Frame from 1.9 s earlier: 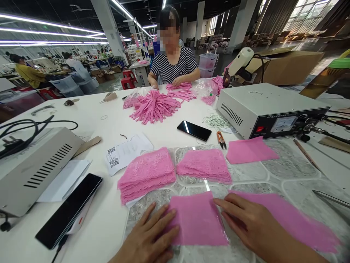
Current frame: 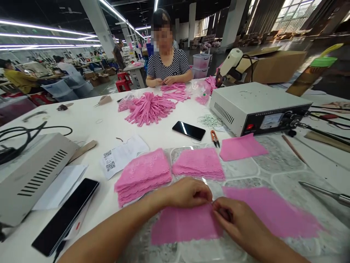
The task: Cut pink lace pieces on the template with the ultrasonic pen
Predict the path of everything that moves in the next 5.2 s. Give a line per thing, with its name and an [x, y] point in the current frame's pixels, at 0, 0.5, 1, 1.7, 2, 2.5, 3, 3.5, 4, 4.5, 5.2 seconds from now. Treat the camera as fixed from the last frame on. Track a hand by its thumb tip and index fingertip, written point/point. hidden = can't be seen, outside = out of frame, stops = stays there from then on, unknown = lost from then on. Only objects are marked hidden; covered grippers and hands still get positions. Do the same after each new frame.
pink lace piece: [187, 223] [187, 222] [187, 219] [191, 219] [207, 221] [238, 205] stops
pink lace piece: [271, 212] [271, 212] [271, 212] [271, 212] [255, 209] [272, 208] [277, 212] [271, 212] [278, 211] [272, 210] [274, 212]
left hand: [203, 202]/[211, 205] [202, 201]/[208, 206] [199, 197]/[206, 202] [199, 195]/[205, 201] [213, 194]/[221, 197] [261, 220]/[260, 222] [248, 222]/[254, 223] [234, 214]/[243, 223] [244, 217]/[261, 213] [240, 212]/[260, 209] [257, 218]/[275, 218]
right hand: [214, 210]/[219, 220] [215, 212]/[221, 221] [216, 214]/[219, 220] [216, 216]/[220, 225] [267, 198]/[257, 202] [316, 218]/[299, 212] [319, 227]/[302, 213] [324, 234]/[305, 221] [344, 235]/[325, 228] [345, 249]/[328, 236] [345, 246]/[329, 237]

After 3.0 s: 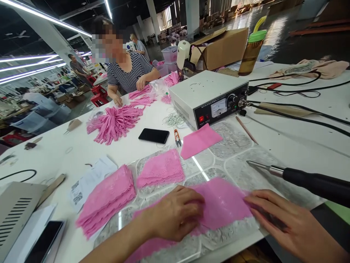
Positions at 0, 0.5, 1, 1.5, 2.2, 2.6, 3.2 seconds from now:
left hand: [198, 222]/[203, 222] [186, 218]/[195, 224] [197, 216]/[212, 208] [197, 212]/[213, 203] [208, 215]/[224, 208] [213, 212]/[228, 208] [216, 214]/[229, 209]
right hand: [253, 209]/[241, 199] [257, 213]/[245, 205] [270, 210]/[256, 208] [275, 221]/[259, 216] [277, 218]/[261, 215] [277, 218]/[261, 213] [315, 205]/[330, 185]

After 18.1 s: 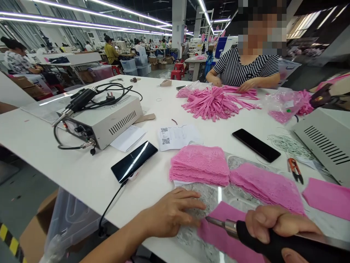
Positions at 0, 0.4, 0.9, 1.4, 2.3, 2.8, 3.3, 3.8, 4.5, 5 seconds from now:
pink lace piece: [232, 235] [254, 232] [254, 231] [252, 231] [245, 233] [241, 233] [240, 234] [259, 234] [258, 239] [258, 238]
black ultrasonic pen: [284, 243] [325, 231] [316, 223] [313, 223] [308, 231] [293, 232] [295, 235] [328, 241] outside outside
left hand: [188, 217]/[200, 228] [224, 229]/[228, 226] [229, 236]/[227, 230] [228, 237]/[227, 231] [212, 246]/[214, 236] [211, 248]/[214, 238] [210, 252]/[213, 239] [217, 233]/[222, 225] [220, 238]/[230, 221] [222, 238]/[230, 221]
right hand: [296, 240]/[290, 231] [301, 212]/[309, 213] [299, 209]/[303, 211] [291, 209]/[298, 213] [290, 219]/[295, 218] [296, 229]/[295, 222] [284, 228]/[287, 225] unknown

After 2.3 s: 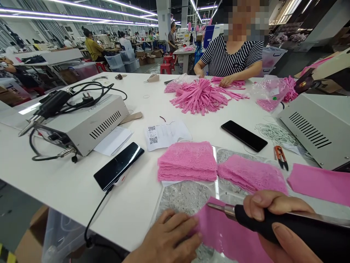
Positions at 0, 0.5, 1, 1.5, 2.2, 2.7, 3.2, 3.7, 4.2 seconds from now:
pink lace piece: [230, 232] [224, 234] [224, 234] [247, 233] [247, 234] [248, 234] [248, 232] [249, 230] [251, 226]
black ultrasonic pen: [287, 229] [272, 231] [275, 233] [306, 236] outside outside outside outside outside
left hand: [199, 247]/[202, 236] [198, 250]/[201, 239] [197, 254]/[200, 240] [204, 234]/[209, 224] [209, 236]/[218, 218] [211, 236]/[218, 218] [208, 234]/[217, 218] [209, 233]/[216, 216] [208, 229]/[216, 216]
right hand: [270, 217]/[275, 215] [275, 227]/[275, 220] [265, 226]/[268, 222] unknown

